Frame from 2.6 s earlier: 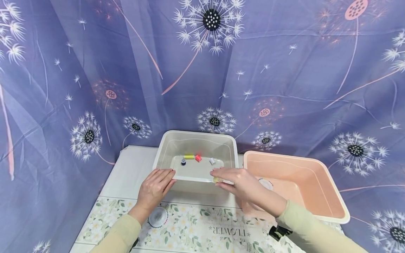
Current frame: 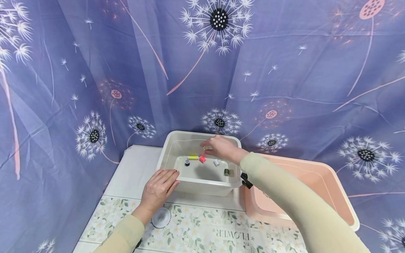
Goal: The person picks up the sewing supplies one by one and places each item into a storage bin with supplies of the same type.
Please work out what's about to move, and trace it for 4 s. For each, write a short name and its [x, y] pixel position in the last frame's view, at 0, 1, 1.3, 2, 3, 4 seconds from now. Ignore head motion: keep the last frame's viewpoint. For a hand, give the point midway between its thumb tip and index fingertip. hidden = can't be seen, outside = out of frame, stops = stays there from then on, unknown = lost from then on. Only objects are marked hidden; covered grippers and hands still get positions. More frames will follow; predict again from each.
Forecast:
right hand: [204, 150] [204, 153] [204, 151] [214, 155] [230, 167] [252, 189]

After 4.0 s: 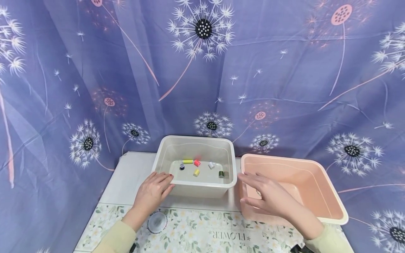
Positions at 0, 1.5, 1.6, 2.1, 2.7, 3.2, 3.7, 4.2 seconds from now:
left hand: [175, 182] [161, 193] [161, 195] [158, 202] [157, 213] [160, 221] stops
right hand: [242, 188] [284, 217] [286, 219] [293, 230] [305, 226] [310, 219] [307, 218] [306, 217]

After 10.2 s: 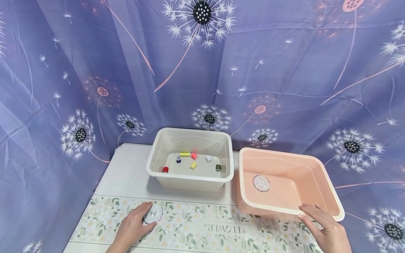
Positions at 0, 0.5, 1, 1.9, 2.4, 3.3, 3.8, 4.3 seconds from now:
round white pin wheel with dark pinheads: [153, 214] [152, 213] [152, 212] [151, 212] [151, 211] [156, 207] [167, 203] [181, 193]
left hand: [157, 213] [157, 214] [156, 212] [155, 210] [154, 209] [160, 204] [171, 201] [185, 190]

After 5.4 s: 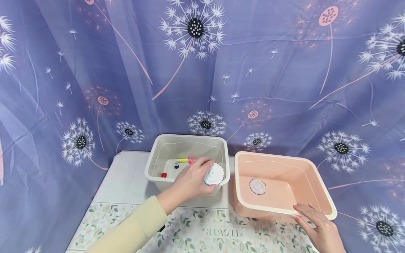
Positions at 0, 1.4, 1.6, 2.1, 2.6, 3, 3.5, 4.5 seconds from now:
round white pin wheel with dark pinheads: [213, 174] [252, 171] [257, 171] [266, 175] [263, 181] [264, 185] [260, 189] [251, 197]
left hand: [217, 172] [257, 170] [260, 172] [268, 179] [266, 184] [265, 187] [268, 189] [268, 180]

